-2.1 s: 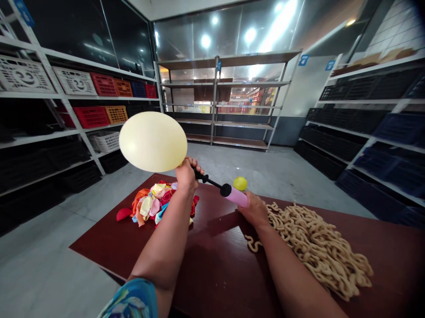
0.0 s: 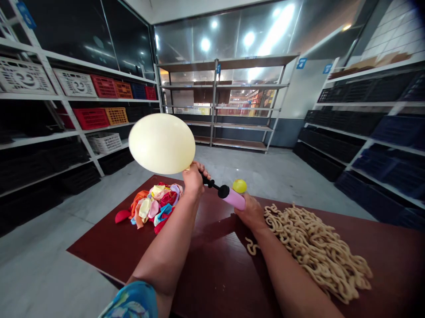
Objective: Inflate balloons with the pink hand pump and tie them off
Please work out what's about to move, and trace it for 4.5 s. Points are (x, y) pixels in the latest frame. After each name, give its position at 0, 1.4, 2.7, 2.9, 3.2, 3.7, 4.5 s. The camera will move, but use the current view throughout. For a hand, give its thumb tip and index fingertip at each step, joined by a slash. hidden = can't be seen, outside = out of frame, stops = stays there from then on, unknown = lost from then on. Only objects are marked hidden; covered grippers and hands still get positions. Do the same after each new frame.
pale yellow balloon: (162, 144) (152, 143) (162, 146) (183, 150) (159, 146) (176, 150) (180, 152)
left hand: (200, 165)/(197, 168) (195, 162)/(192, 167) (201, 168)/(198, 171) (210, 174)/(207, 177) (200, 166)/(197, 170) (207, 173)/(205, 176) (207, 176)/(205, 177)

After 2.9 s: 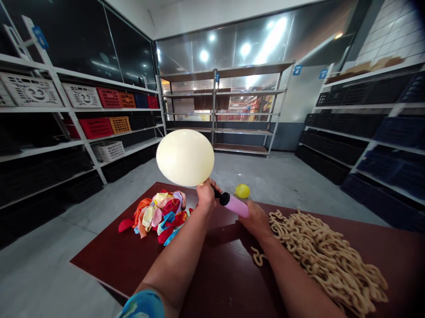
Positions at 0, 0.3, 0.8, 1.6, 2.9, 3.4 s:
pale yellow balloon: (185, 157) (162, 155) (178, 158) (182, 160) (164, 156) (200, 159)
pink hand pump: (234, 205) (236, 204) (233, 204) (232, 205) (231, 210) (236, 220)
left hand: (212, 181)/(209, 184) (202, 173)/(199, 177) (209, 180)/(207, 183) (210, 183)/(207, 184) (193, 175)/(192, 180) (214, 189)/(212, 194)
right hand: (242, 213)/(243, 207) (244, 213)/(245, 204) (242, 215)/(243, 207) (238, 216)/(243, 207) (237, 222)/(242, 210) (244, 234)/(245, 218)

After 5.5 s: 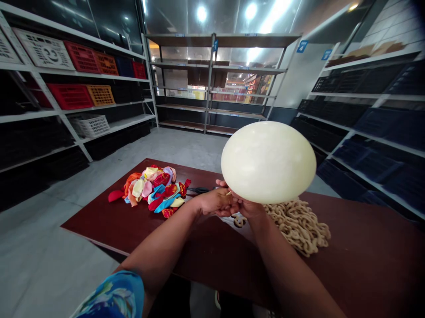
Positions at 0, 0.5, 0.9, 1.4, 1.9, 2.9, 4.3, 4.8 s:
pale yellow balloon: (268, 163) (273, 160) (260, 155) (207, 146) (217, 151) (224, 149) (230, 151) (225, 149)
short tan tie cord: hidden hidden hidden hidden (297, 204) (220, 183) hidden (211, 175)
left hand: (242, 199)/(238, 203) (238, 188)/(236, 198) (233, 184)/(230, 190) (213, 170)/(213, 175) (214, 171)/(213, 176) (219, 172)/(219, 179) (211, 169)/(222, 172) (217, 177)/(215, 180)
right hand: (229, 188)/(223, 186) (240, 184)/(229, 184) (231, 185)/(224, 179) (292, 195)/(290, 196) (296, 205)/(295, 205) (225, 182)/(219, 182) (188, 184)/(185, 179) (218, 179)/(217, 177)

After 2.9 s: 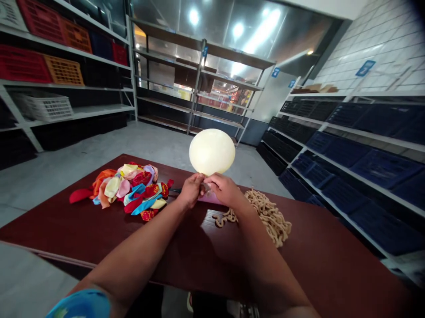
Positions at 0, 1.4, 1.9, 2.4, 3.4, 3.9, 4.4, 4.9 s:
pale yellow balloon: (212, 152) (216, 154) (212, 151) (233, 155) (208, 158) (209, 157) (212, 151) (208, 157)
short tan tie cord: (205, 184) hidden (197, 176) (202, 181) stops
left hand: (205, 173)/(205, 180) (197, 170)/(207, 173) (204, 179)/(201, 182) (206, 182)/(201, 185) (202, 177)/(204, 184) stops
right hand: (211, 184)/(205, 183) (177, 184)/(173, 179) (204, 180)/(202, 179) unknown

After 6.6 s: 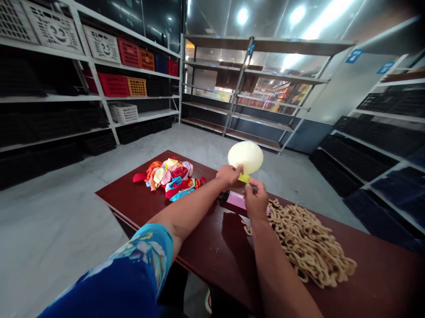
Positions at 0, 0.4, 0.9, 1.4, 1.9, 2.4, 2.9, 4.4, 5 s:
pale yellow balloon: (246, 157) (231, 174) hidden hidden hidden hidden hidden hidden hidden
pink hand pump: (236, 200) (236, 200) (238, 198) (243, 190) (240, 193) stops
red balloon with gold print: (197, 183) (197, 183) (199, 184) (201, 173) (202, 178) (203, 180) (203, 179) hidden (196, 175)
left hand: (242, 166)/(237, 173) (206, 175)/(205, 177) (204, 176)/(204, 174) (202, 165)/(201, 165) (204, 172)/(204, 171) stops
right hand: (248, 184)/(249, 180) (234, 192)/(236, 188) (237, 204)/(241, 194) (237, 196)/(243, 187) (236, 200)/(242, 191) (236, 202)/(243, 193) (236, 202)/(242, 193) (234, 200)/(242, 193) (232, 200)/(239, 192)

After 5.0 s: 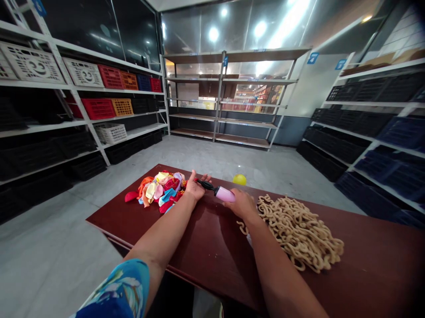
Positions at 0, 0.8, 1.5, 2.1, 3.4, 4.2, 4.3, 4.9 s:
red balloon with gold print: (185, 185) (187, 180) (180, 179) (160, 167) (172, 174) (178, 168) (176, 168) (169, 170)
left hand: (193, 170)/(201, 174) (201, 175)/(203, 172) (190, 166)/(194, 177) (176, 162)/(181, 173) (191, 166)/(195, 176) (198, 163)/(202, 174) (196, 163)/(200, 173) (193, 164)/(197, 174)
right hand: (225, 203)/(230, 195) (221, 202)/(225, 192) (219, 202)/(224, 186) (239, 200)/(239, 192) (232, 195)/(233, 189) (236, 194)/(238, 188) stops

